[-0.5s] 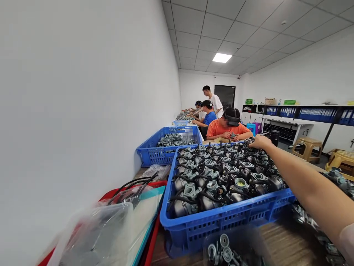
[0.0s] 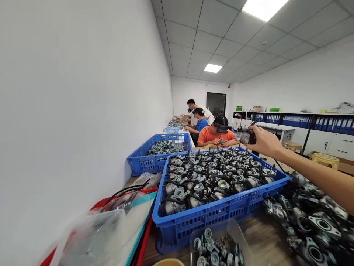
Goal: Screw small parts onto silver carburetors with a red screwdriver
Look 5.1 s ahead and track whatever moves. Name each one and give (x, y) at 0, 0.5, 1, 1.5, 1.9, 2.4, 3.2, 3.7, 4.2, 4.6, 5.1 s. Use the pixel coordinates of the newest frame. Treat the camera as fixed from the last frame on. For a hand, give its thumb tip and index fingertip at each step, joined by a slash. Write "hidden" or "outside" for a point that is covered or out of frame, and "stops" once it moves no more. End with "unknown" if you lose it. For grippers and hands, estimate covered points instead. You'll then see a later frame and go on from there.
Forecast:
silver carburetor with black hose: (247, 137) outside outside outside outside hidden hidden hidden hidden hidden hidden

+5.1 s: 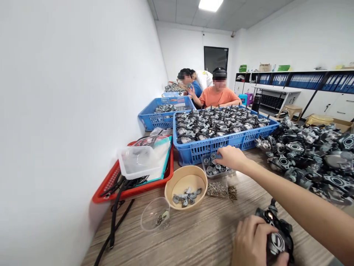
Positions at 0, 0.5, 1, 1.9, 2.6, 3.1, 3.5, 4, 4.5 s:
left hand: (287, 249)/(275, 234) (295, 258)/(278, 234) (296, 261)/(280, 233) (293, 256)/(278, 235) (291, 256)/(276, 235) (289, 257)/(275, 235) (291, 256)/(275, 234) (281, 256)/(274, 234) (291, 257)/(272, 235)
right hand: (216, 160)/(219, 155) (214, 159)/(217, 154) (208, 158)/(211, 154) (207, 161)/(210, 156) (210, 158)/(213, 152) (214, 154)/(218, 150) (217, 158)/(220, 152) (216, 162)/(218, 156) (206, 165)/(207, 159)

